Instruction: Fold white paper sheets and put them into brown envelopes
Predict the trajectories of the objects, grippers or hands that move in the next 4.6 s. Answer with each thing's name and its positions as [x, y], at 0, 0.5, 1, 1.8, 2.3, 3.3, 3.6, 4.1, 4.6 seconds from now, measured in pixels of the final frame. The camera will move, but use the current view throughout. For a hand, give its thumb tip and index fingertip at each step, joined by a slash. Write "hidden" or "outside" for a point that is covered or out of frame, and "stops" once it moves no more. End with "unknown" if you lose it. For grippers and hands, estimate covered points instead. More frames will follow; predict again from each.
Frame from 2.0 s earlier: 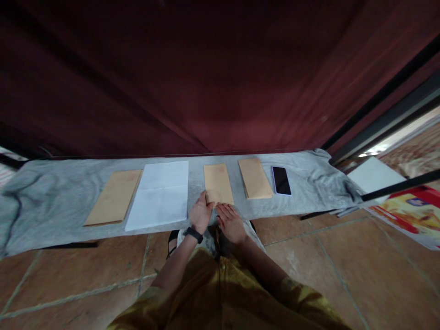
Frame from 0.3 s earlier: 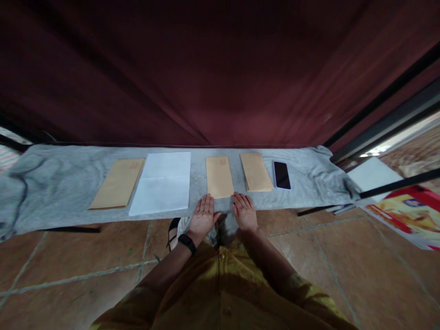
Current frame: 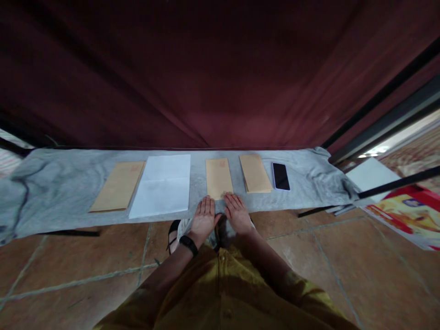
brown envelope: [219, 178] [219, 179] [218, 179] [220, 177] [223, 174] [224, 162] [220, 167] [223, 171] [245, 167]
left hand: [219, 214]/[213, 200] [218, 213]/[213, 200] [211, 200]/[208, 197] [218, 194]/[214, 197] [230, 194]/[227, 190] [228, 189]/[223, 188] [224, 191]/[220, 191] [226, 193]/[221, 193] [242, 188]/[238, 186]
right hand: [225, 209]/[223, 198] [228, 208]/[226, 197] [229, 208]/[227, 198] [229, 208]/[227, 196] [236, 197]/[232, 189] [269, 188]/[268, 184] [268, 189]/[268, 188] [268, 194]/[267, 190] [270, 195]/[269, 188]

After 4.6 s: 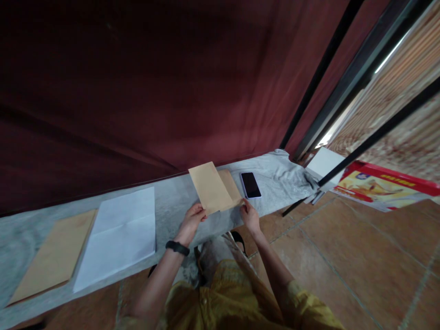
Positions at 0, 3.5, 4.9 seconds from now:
brown envelope: [210, 188] [224, 188] [223, 188]
left hand: [210, 211]/[208, 210] [218, 180]/[218, 178] [228, 223]/[228, 211]

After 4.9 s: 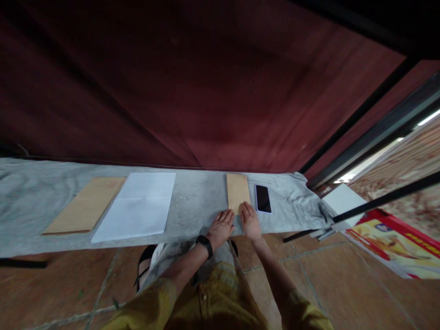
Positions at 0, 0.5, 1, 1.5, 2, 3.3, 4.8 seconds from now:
white paper sheet: [139, 204] [139, 204] [139, 204] [139, 204] [141, 203] [190, 209] [198, 168]
left hand: [234, 227]/[236, 216] [207, 226]/[209, 211] [136, 238]/[120, 225] [136, 239]/[120, 226] [137, 239]/[121, 226] [170, 212]/[169, 212] [172, 180]/[170, 178]
right hand: [243, 214]/[240, 204] [229, 223]/[226, 213] [175, 229]/[173, 227] [160, 235]/[161, 232] [161, 226]/[159, 228] [213, 234]/[214, 233] [220, 179]/[219, 176]

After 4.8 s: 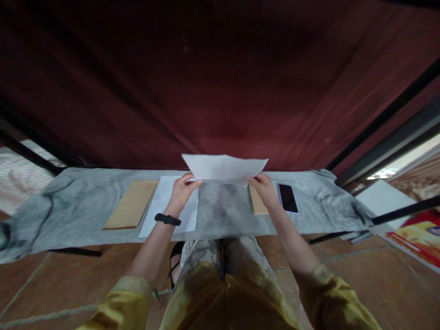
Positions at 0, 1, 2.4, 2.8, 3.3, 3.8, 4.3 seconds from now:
white paper sheet: [225, 169] [225, 207] [224, 203] stops
left hand: [203, 181]/[200, 179] [200, 231]/[210, 223] [199, 216]/[207, 205] [227, 202]/[225, 194] [217, 206]/[210, 196] [224, 214]/[221, 202] [224, 215]/[219, 203]
right hand: [248, 179]/[246, 176] [259, 229]/[246, 215] [228, 205]/[227, 197] [230, 205]/[227, 197] [229, 205]/[228, 196] [231, 207]/[230, 197] [241, 223]/[240, 211]

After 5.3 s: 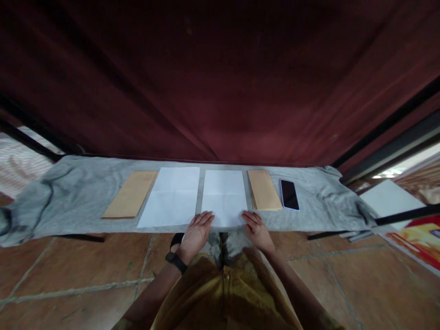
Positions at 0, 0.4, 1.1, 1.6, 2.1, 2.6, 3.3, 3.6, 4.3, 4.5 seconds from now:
left hand: [209, 227]/[216, 218] [203, 233]/[214, 226] [204, 202]/[195, 188] [206, 202]/[202, 188] [211, 202]/[214, 193] [223, 207]/[225, 194] [213, 208]/[209, 196] [210, 209]/[208, 195] [229, 219]/[229, 206] [229, 220]/[229, 206]
right hand: [247, 225]/[240, 216] [254, 226]/[246, 212] [247, 206]/[246, 205] [245, 206]/[247, 197] [241, 206]/[239, 198] [223, 203]/[223, 194] [235, 208]/[235, 198] [236, 209]/[237, 198] [231, 219]/[232, 206] [233, 219]/[234, 207]

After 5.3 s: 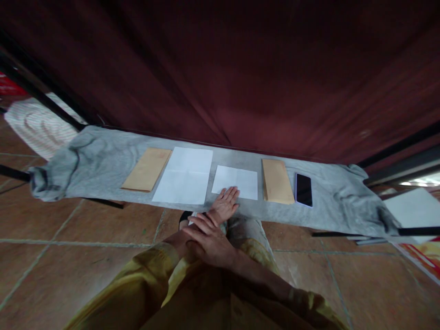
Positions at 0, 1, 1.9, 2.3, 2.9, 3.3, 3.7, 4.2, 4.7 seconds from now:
left hand: [237, 206]/[239, 193] [237, 205]/[236, 192] [220, 188]/[218, 179] [222, 189]/[218, 182] [227, 189]/[224, 179] [220, 189]/[218, 180] [218, 188]/[214, 179] [221, 184]/[215, 184] [219, 185]/[217, 182]
right hand: [191, 243]/[182, 232] [240, 201]/[241, 190] [229, 197]/[230, 188] [242, 200]/[246, 188] [235, 183]/[237, 175] [241, 181]/[243, 172] [241, 180]/[244, 172] [231, 189]/[233, 180] [232, 190]/[233, 181]

